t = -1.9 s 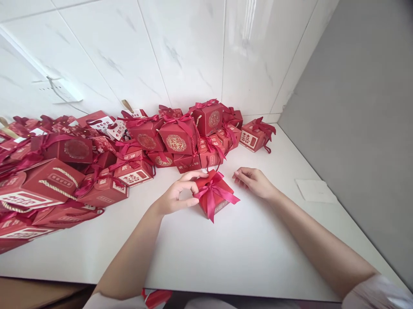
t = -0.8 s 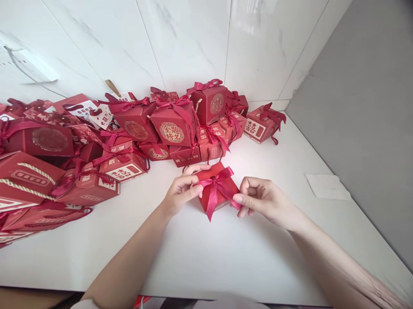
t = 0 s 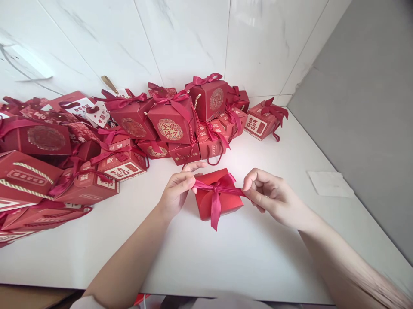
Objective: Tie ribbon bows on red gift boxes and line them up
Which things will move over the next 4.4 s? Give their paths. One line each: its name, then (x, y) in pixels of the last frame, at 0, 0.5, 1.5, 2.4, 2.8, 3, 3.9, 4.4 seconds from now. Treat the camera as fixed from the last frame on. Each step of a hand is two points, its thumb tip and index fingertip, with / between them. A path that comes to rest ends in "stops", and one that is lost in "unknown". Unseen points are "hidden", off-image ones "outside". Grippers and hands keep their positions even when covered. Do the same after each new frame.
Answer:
left hand: (195, 178)/(193, 196) (199, 184)/(196, 195) (194, 176)/(205, 182) (194, 181)/(197, 184) (193, 183)/(194, 181) (195, 192)/(195, 182) (197, 186)/(200, 181) (201, 189)/(202, 185)
right hand: (244, 188)/(247, 193) (236, 204)/(238, 195) (244, 188)/(238, 191) (241, 188)/(239, 194) (240, 189)/(239, 195) (241, 188)/(239, 194) (243, 192)/(236, 192) (253, 194)/(243, 184)

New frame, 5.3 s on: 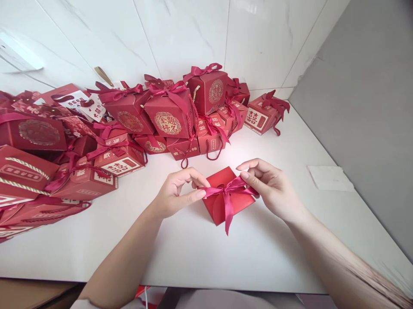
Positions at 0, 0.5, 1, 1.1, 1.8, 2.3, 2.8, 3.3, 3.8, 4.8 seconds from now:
red gift box with ribbon bow: (227, 196) (226, 196) (224, 194) (224, 194) (221, 192) (220, 193) (219, 195) (217, 198) (215, 192) (210, 195)
left hand: (205, 192)/(208, 189) (204, 187)/(203, 180) (198, 184)/(201, 175) (201, 187)/(203, 177) (195, 180)/(203, 180) (197, 177)/(202, 175) (203, 189)/(203, 191) (199, 186)/(192, 200) (196, 184)/(185, 194) (193, 189)/(190, 195)
right hand: (241, 172)/(238, 175) (241, 174)/(236, 177) (241, 175)/(236, 178) (241, 176)/(236, 178) (241, 183)/(234, 183) (238, 196)/(237, 187) (238, 188)/(234, 183) (240, 186)/(234, 182) (240, 205)/(232, 199) (244, 213)/(230, 201)

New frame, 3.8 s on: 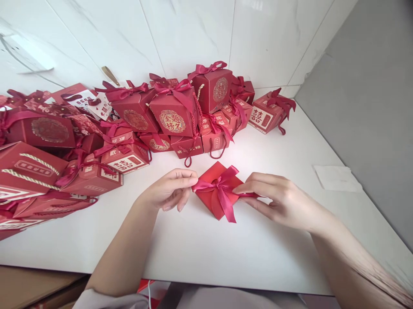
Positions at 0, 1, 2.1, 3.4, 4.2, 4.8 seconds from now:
red gift box with ribbon bow: (218, 190) (214, 192) (217, 198) (216, 197) (224, 197) (222, 196)
left hand: (200, 181)/(189, 191) (197, 186)/(194, 192) (203, 183)/(194, 194) (210, 183)/(191, 189) (214, 182)/(198, 195) (211, 182)/(191, 193)
right hand: (244, 202)/(235, 196) (247, 210)/(233, 198) (235, 200)/(248, 215) (233, 200)/(239, 196) (239, 173)/(240, 184) (240, 177)/(240, 187)

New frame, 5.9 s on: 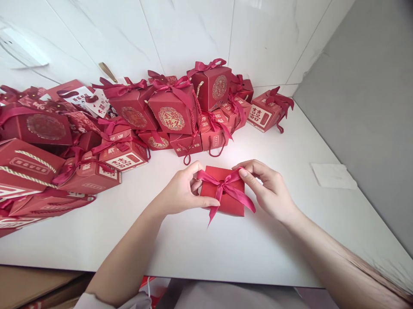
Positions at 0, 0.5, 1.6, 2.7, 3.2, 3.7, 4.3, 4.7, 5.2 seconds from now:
red gift box with ribbon bow: (223, 191) (225, 190) (218, 190) (214, 181) (215, 184) stops
left hand: (220, 205)/(203, 184) (209, 178)/(197, 189) (204, 168)/(194, 182) (203, 166)/(202, 153) (211, 185)/(206, 151) (211, 185)/(212, 163) (213, 184)/(211, 159) (203, 165)/(202, 160) (210, 180)/(213, 172)
right hand: (241, 170)/(245, 183) (248, 166)/(239, 167) (231, 204)/(226, 201) (243, 165)/(238, 162) (209, 156)/(213, 162) (215, 170)/(214, 176) (218, 169)/(221, 170) (216, 167)/(219, 170) (214, 168)/(216, 172)

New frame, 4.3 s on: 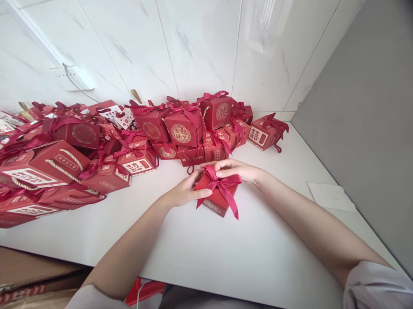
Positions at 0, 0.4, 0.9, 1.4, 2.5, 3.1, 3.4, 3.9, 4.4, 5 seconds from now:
red gift box with ribbon bow: (216, 191) (214, 189) (214, 191) (212, 191) (209, 190) (209, 192) (210, 193) (205, 192) (207, 193) (210, 195)
left hand: (212, 191)/(212, 170) (205, 173)/(204, 169) (209, 187)/(213, 180) (200, 175)/(207, 187) (204, 172)/(199, 187) (204, 174)/(195, 189) (205, 174)/(197, 189) (200, 173)/(190, 186) (201, 175)/(188, 187) (203, 176)/(193, 191)
right hand: (217, 176)/(220, 179) (215, 175)/(218, 178) (214, 176)/(216, 180) (212, 175)/(212, 180) (227, 185)/(231, 192) (231, 180)/(240, 191) (227, 218)/(241, 226) (221, 211)/(232, 226) (230, 214)/(228, 221) (250, 224)/(254, 224)

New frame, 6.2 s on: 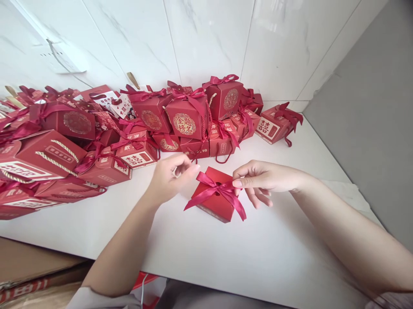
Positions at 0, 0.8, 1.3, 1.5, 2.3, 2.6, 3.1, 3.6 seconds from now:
left hand: (199, 170)/(190, 176) (196, 203)/(191, 214) (196, 192)/(185, 204) (197, 167)/(200, 167) (210, 174)/(199, 188) (207, 175)/(199, 189) (207, 175)/(195, 188) (223, 202)/(217, 191)
right hand: (232, 186)/(242, 195) (232, 188)/(245, 196) (232, 188)/(245, 197) (232, 191)/(243, 199) (231, 188)/(246, 196) (232, 189)/(247, 195) (234, 187)/(251, 193) (235, 181)/(245, 191)

